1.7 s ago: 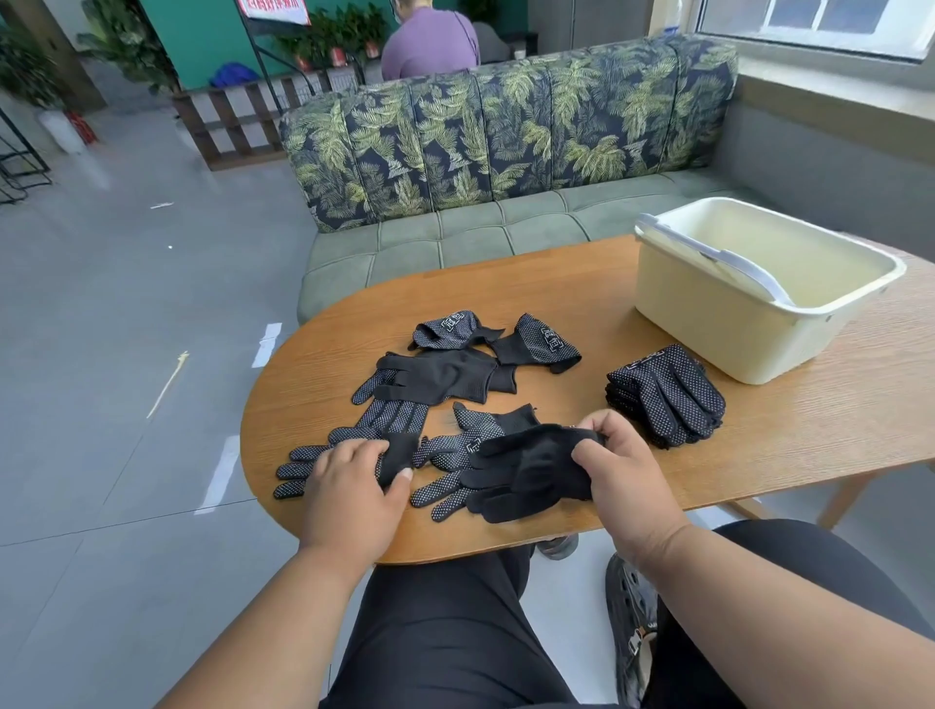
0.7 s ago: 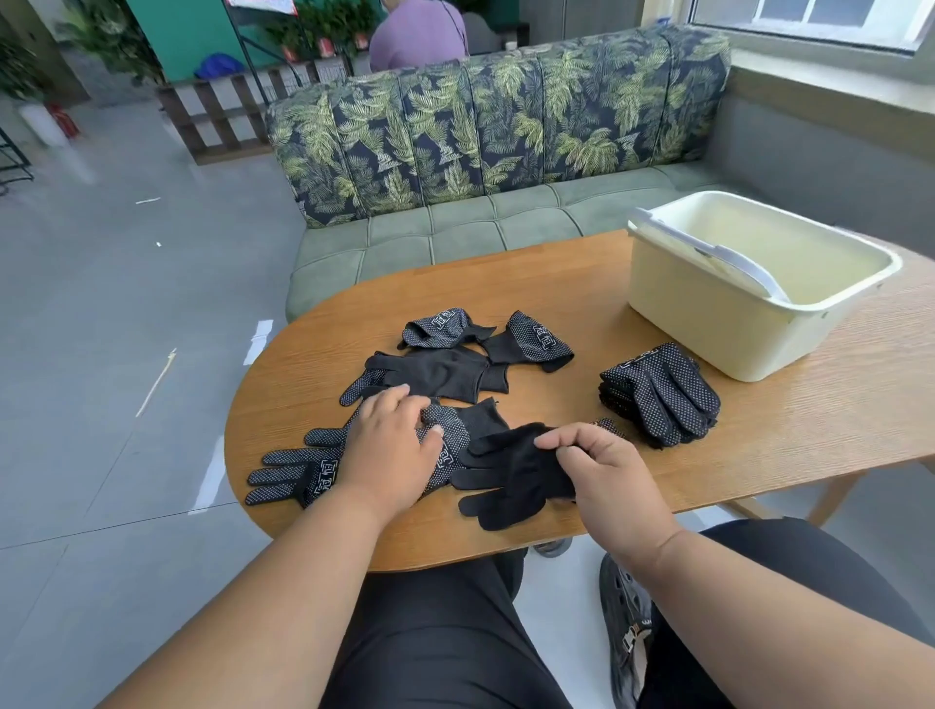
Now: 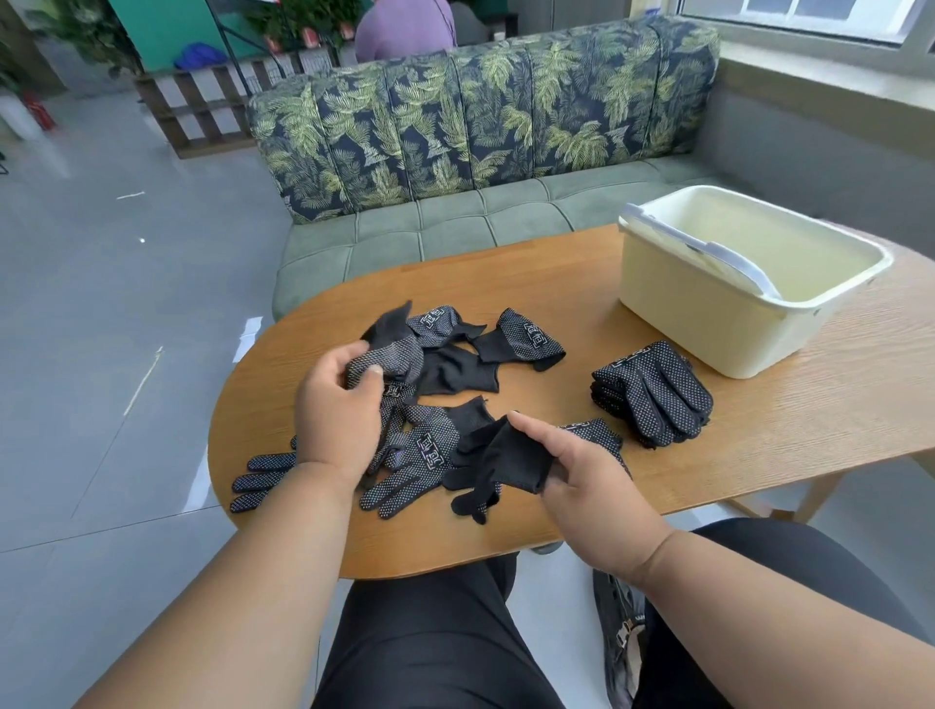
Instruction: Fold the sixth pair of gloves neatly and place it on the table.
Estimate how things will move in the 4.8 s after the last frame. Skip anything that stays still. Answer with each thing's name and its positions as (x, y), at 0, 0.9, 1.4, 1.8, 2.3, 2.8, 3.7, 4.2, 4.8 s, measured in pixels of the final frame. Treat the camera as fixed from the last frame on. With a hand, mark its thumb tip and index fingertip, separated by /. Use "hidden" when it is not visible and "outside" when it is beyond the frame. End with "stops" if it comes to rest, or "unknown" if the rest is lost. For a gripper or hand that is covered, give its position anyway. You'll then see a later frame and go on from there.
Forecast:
black dotted work glove: (511, 460) (543, 483) (445, 498) (443, 472) (444, 495) (447, 501) (438, 505) stops
black dotted work glove: (389, 365) (400, 503) (386, 535) hidden hidden hidden hidden hidden hidden
left hand: (375, 369)/(371, 347) (502, 542)/(497, 529) (367, 458)/(380, 447) (478, 530)/(420, 426) (401, 523)/(425, 475) (416, 553)/(422, 513) (370, 510)/(367, 517) (351, 501)/(356, 518) (361, 500)/(359, 509)
right hand: (545, 478)/(504, 422) (575, 441)/(582, 454) (489, 457)/(480, 456) (450, 445)/(441, 448) (510, 499)/(510, 484) (520, 491)/(510, 449) (502, 517)/(495, 487) (486, 516)/(481, 481) (468, 525)/(476, 475)

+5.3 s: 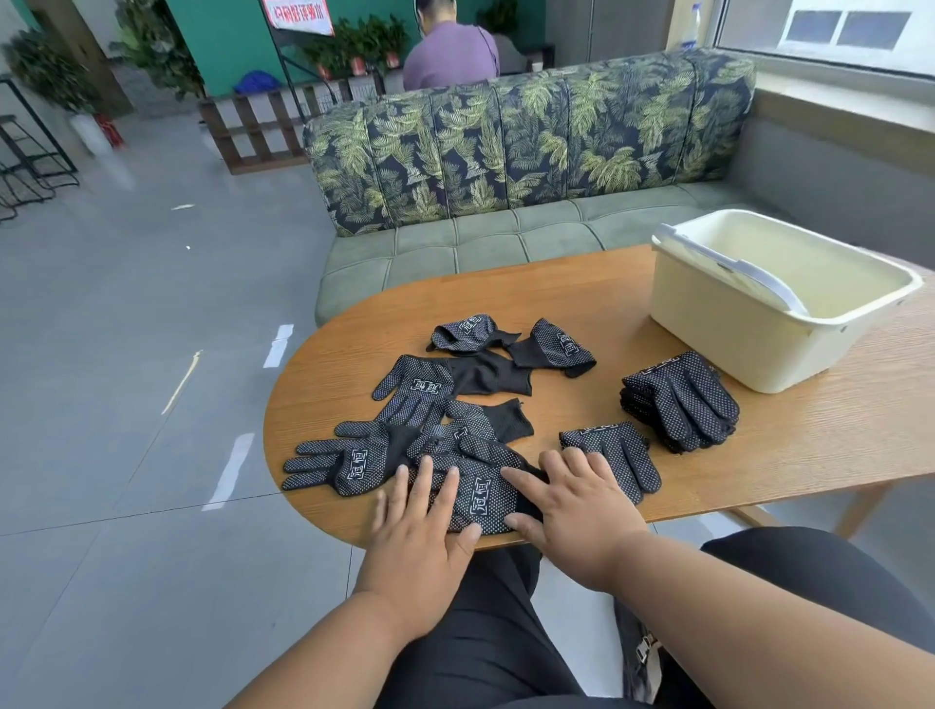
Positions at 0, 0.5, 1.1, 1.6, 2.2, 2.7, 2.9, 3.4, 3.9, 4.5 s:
black dotted work glove: (479, 491) (489, 492) (489, 493) (493, 502) (503, 489) (499, 489) (475, 493) (472, 494) (483, 494) (486, 494)
left hand: (473, 521)/(453, 462) (475, 445)/(474, 423) (485, 442)/(476, 443) (501, 479)/(500, 474) (511, 489)/(510, 457) (492, 488)/(489, 460) (446, 511)/(422, 512) (443, 515)/(424, 528) (465, 504)/(460, 508) (470, 486)/(443, 504)
right hand: (507, 507)/(514, 470) (509, 513)/(512, 478) (513, 494)/(516, 471) (516, 496)/(524, 464) (525, 491)/(520, 460) (516, 497)/(518, 496) (503, 497)/(521, 499) (485, 516)/(522, 496) (488, 516)/(523, 494) (476, 517)/(514, 489)

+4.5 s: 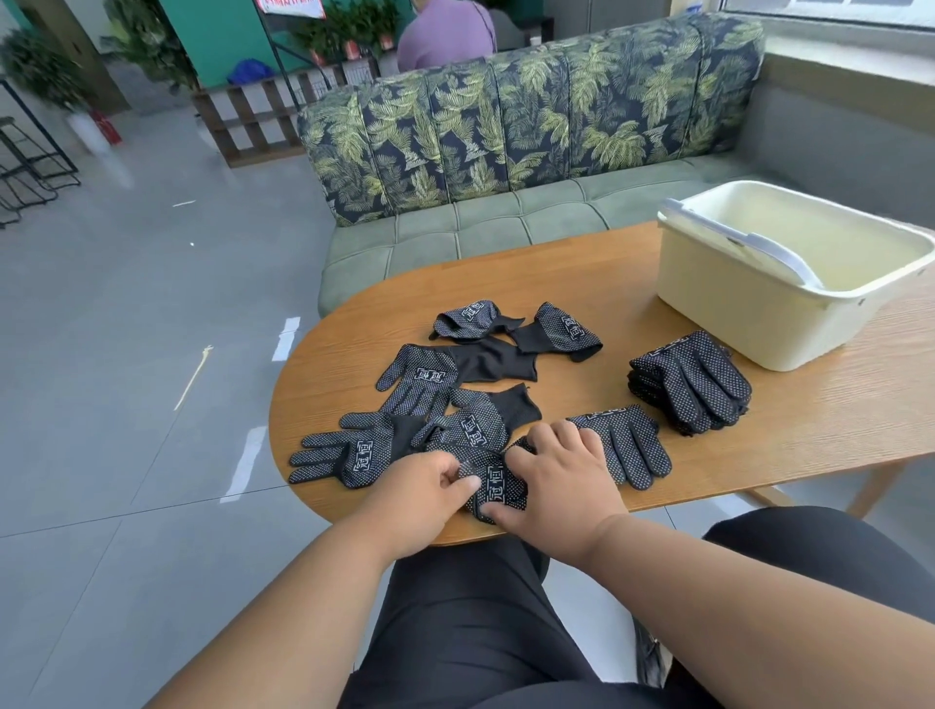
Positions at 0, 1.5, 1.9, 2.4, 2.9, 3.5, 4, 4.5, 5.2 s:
black dotted work glove: (492, 482) (523, 479) (488, 481) (491, 496) (503, 471) (552, 484) (578, 409) (624, 377) (623, 441)
left hand: (476, 475)/(450, 494) (517, 498)/(505, 501) (488, 498)/(461, 459) (503, 519)/(485, 467) (490, 468)/(497, 456) (523, 454)/(525, 459) (489, 450)/(499, 460) (498, 462)/(503, 468) (499, 464)/(504, 468)
right hand: (482, 506)/(521, 476) (532, 483)/(533, 462) (519, 494)/(496, 450) (523, 523)/(499, 491) (511, 467)/(514, 449) (549, 456)/(542, 459) (597, 419)/(577, 394) (642, 384)/(636, 376) (624, 395)/(627, 401)

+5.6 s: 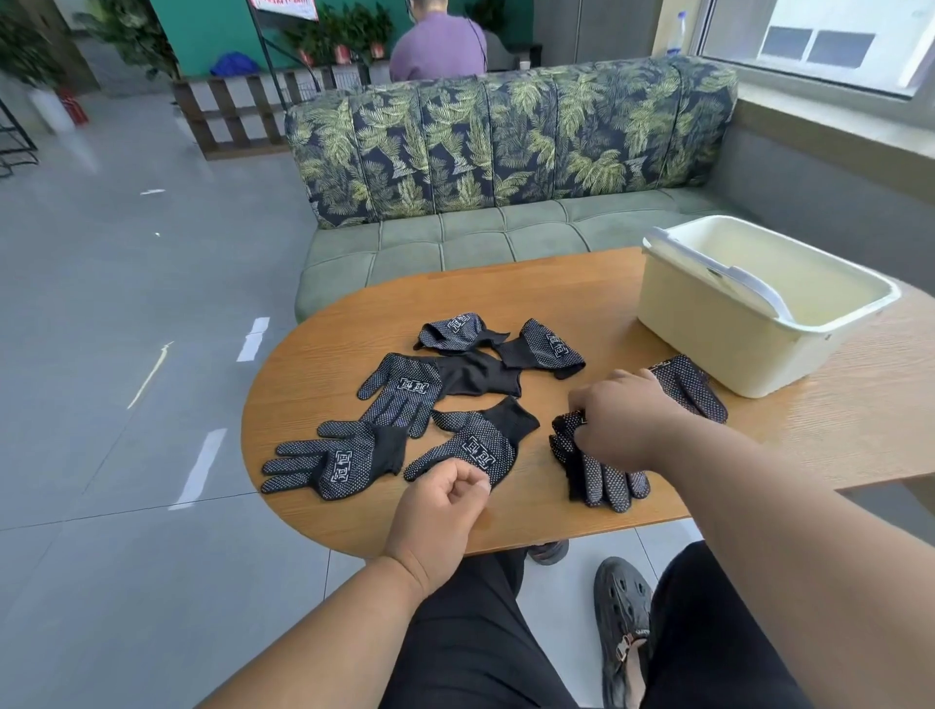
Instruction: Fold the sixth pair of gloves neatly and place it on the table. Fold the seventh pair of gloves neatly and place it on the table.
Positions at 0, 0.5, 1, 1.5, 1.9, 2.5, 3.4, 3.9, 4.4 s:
black dotted work glove: (602, 465) (603, 467) (608, 464) (600, 464) (583, 460) (609, 432) stops
black dotted work glove: (481, 443) (481, 443) (481, 443) (481, 443) (481, 443) (481, 443) (465, 488) (466, 497) (481, 492)
black dotted work glove: (337, 459) (337, 459) (337, 459) (337, 459) (337, 459) (337, 459) (327, 449) (319, 444) (327, 436)
left hand: (487, 481)/(490, 486) (484, 485)/(489, 489) (477, 490)/(490, 485) (478, 492)/(490, 485) (477, 491)/(490, 485) (479, 494)/(490, 485) (403, 475)/(382, 447) (397, 446)/(369, 433) (453, 416)/(429, 389)
right hand: (587, 427)/(581, 422) (588, 432)/(579, 419) (584, 419)/(573, 410) (596, 425)/(572, 413) (571, 507)/(541, 409) (582, 486)/(530, 409) (538, 528)/(542, 521) (527, 492)/(525, 488) (535, 478)/(530, 476)

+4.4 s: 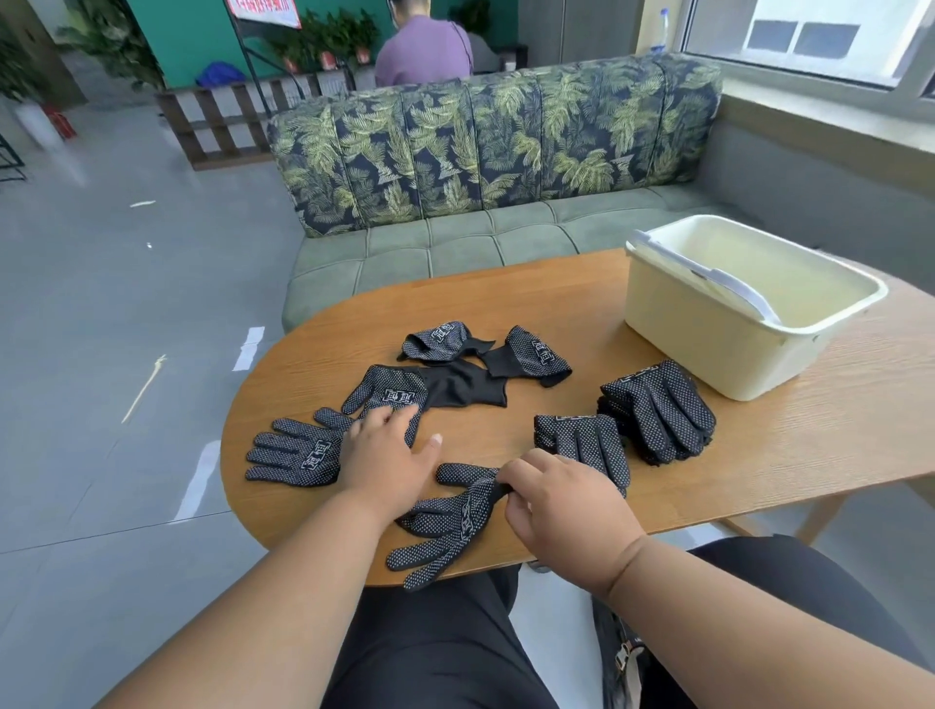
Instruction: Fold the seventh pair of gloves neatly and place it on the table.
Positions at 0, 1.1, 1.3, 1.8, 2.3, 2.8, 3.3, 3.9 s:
black dotted work glove: (456, 519) (469, 533) (476, 528) (527, 507) (529, 489) (396, 439) (441, 510) (455, 513)
black dotted work glove: (460, 384) (333, 440) (343, 429) (379, 517) (423, 510) (473, 512) (427, 558) (459, 551)
black dotted work glove: (389, 393) (407, 421) stops
left hand: (436, 431)/(412, 402) (307, 420)/(286, 371) (364, 465)/(386, 414) (474, 528)/(453, 462) (511, 519)/(517, 497) (468, 527)/(451, 461) (358, 497)/(365, 482) (419, 538)/(416, 539)
right hand: (518, 495)/(514, 493) (515, 494)/(503, 482) (529, 479)/(518, 468) (555, 451)/(548, 442) (561, 435)/(551, 424) (435, 376)/(448, 368) (508, 529)/(504, 514) (516, 513)/(515, 516)

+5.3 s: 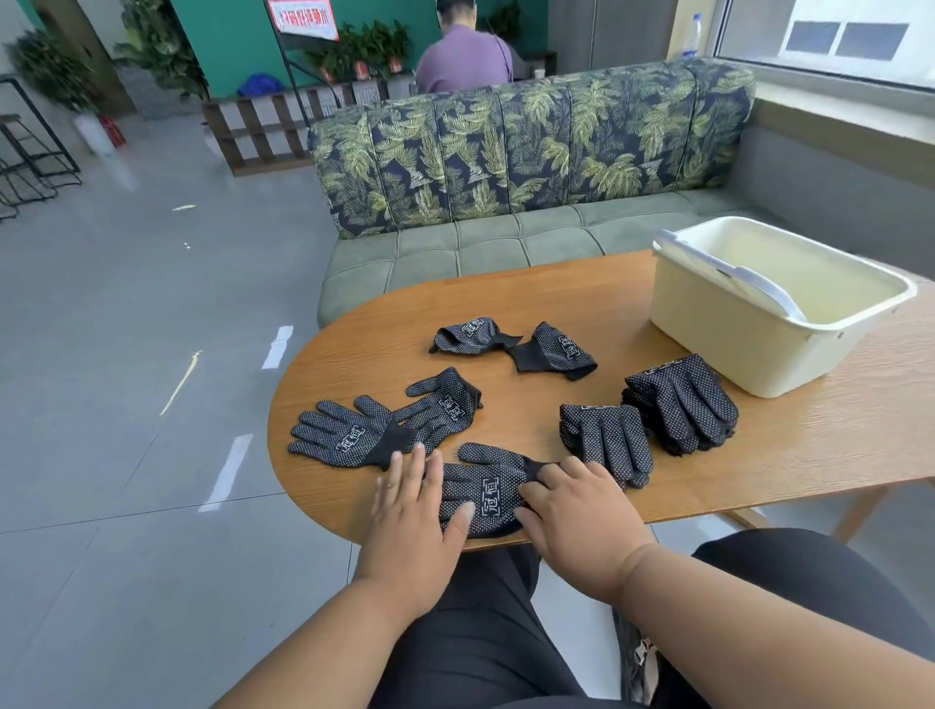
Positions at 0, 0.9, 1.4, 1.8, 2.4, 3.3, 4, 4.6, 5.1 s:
black dotted work glove: (486, 493) (488, 495) (486, 495) (485, 495) (498, 508) (507, 488) (481, 497) (492, 496) (503, 495)
left hand: (468, 499)/(434, 444) (470, 436)/(465, 423) (478, 435)/(474, 443) (482, 431)/(476, 420) (516, 488)/(510, 474) (514, 483)/(501, 431) (450, 528)/(433, 531) (465, 508)/(471, 501) (482, 486)/(488, 472)
right hand: (517, 505)/(539, 511) (523, 524)/(518, 509) (522, 527)/(521, 479) (520, 527)/(530, 478) (517, 516)/(524, 471) (537, 514)/(538, 518) (506, 513)/(533, 510) (505, 518)/(533, 511) (508, 521)/(533, 509)

